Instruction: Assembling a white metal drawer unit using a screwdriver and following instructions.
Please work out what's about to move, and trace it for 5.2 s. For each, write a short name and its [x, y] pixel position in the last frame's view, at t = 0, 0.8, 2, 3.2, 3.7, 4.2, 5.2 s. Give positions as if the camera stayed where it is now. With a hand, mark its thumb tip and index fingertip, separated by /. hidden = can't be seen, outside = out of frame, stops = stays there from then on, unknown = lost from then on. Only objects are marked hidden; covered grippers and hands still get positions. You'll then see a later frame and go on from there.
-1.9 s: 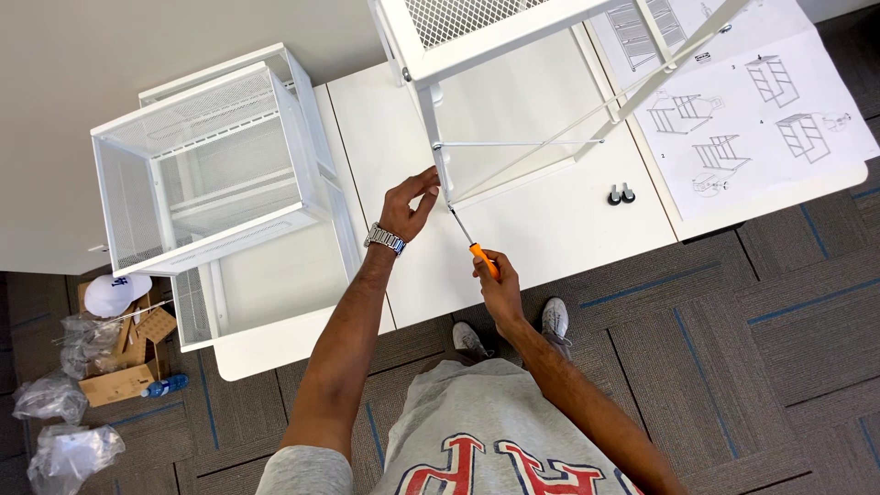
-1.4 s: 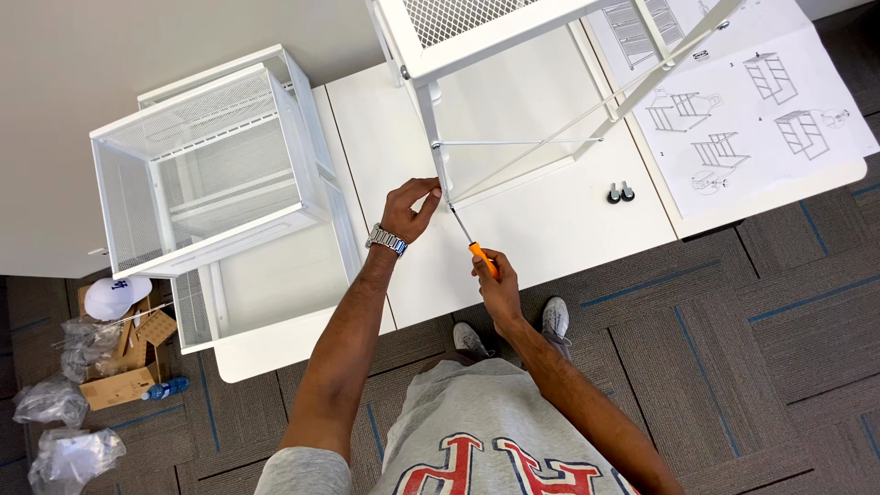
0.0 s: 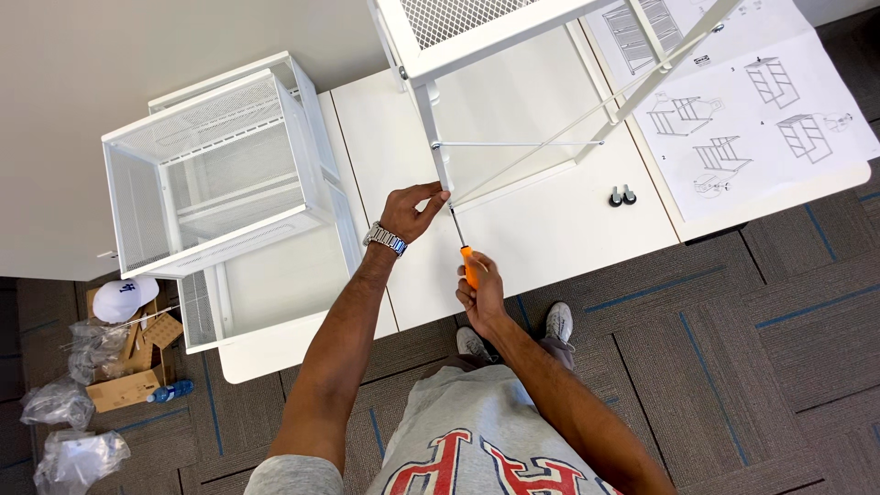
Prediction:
left hand: [445, 194]/[446, 188] [444, 194]/[446, 188] [443, 193]/[446, 186] [440, 193]/[444, 187] [427, 177]/[438, 180] [440, 169]/[441, 160] [442, 165]/[443, 162]

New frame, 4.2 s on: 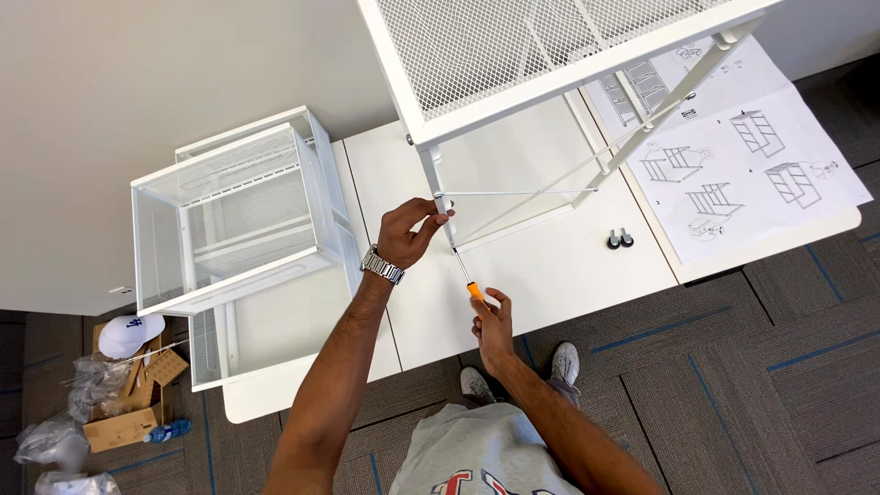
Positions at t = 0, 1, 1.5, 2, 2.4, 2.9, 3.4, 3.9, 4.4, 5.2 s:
right hand: [477, 296]/[478, 294] [487, 291]/[471, 294] [475, 293]/[473, 295] [462, 295]/[474, 292] [469, 290]/[463, 295] [462, 295]/[472, 293] [468, 290]/[472, 290] [472, 289]/[456, 295] [466, 289]/[477, 288] [464, 288]/[455, 292]

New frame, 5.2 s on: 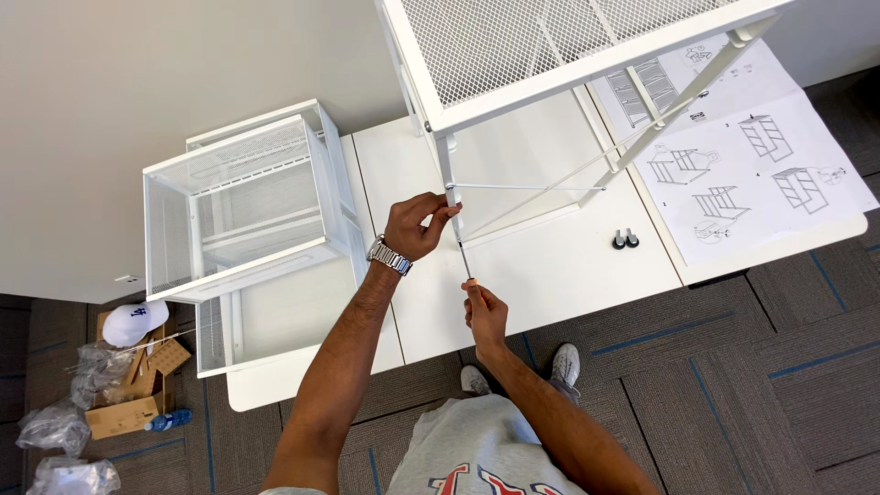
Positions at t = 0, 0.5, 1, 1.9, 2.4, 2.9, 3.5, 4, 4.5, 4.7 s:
right hand: [470, 283]/[461, 287] [475, 281]/[458, 284] [476, 281]/[486, 278] [476, 275]/[460, 281] [473, 278]/[480, 274] [473, 276]/[466, 278] [469, 282]/[477, 278] [472, 276]/[466, 277] [469, 278]/[468, 278] [467, 280]/[476, 275]

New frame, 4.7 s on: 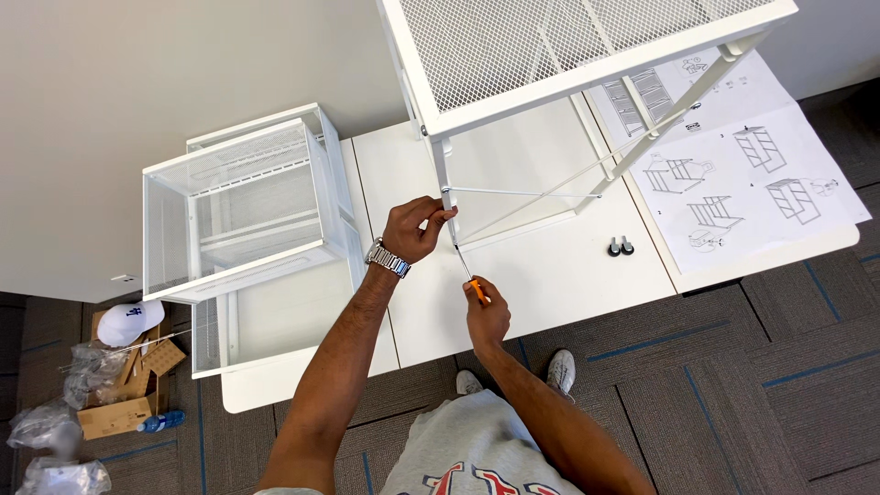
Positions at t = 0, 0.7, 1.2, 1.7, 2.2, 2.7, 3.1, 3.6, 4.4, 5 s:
orange-handled screwdriver: [473, 281] [467, 282] [474, 277] [466, 275] [466, 279] [469, 279] [574, 259] [649, 181] [651, 164] [661, 157]
white metal drawer unit frame with mesh top: [533, 96] [533, 96] [533, 96] [533, 96] [533, 96] [533, 96] [533, 96] [592, 58] [582, 53] [591, 36]
left hand: [452, 209]/[450, 209] [451, 209]/[450, 210] [451, 207]/[450, 208] [451, 208]/[450, 207] [449, 207]/[449, 206] [449, 207]/[449, 206] [446, 206]/[448, 204] [446, 210]/[435, 195] [424, 208]/[444, 211] [412, 209]/[436, 214]
right hand: [465, 284]/[474, 279] [474, 276]/[457, 284] [465, 278]/[470, 277] [469, 275]/[461, 276] [470, 274]/[455, 279] [472, 271]/[456, 278] [539, 251]/[547, 263] [620, 181]/[625, 158] [625, 153]/[609, 141] [634, 145]/[619, 132]

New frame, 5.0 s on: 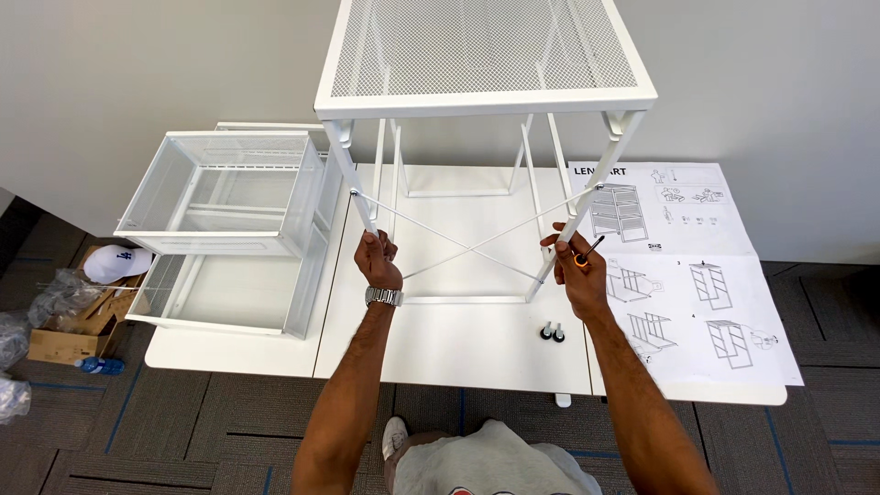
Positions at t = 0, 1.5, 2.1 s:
orange-handled screwdriver: [583, 257] [581, 284] [555, 294]
white metal drawer unit frame with mesh top: [476, 131] [463, 159] [448, 169]
left hand: [361, 234]/[384, 245] [325, 193]/[353, 220] [311, 210]/[345, 233]
right hand: [561, 239]/[555, 224] [532, 280]/[535, 256] [510, 292]/[513, 268]

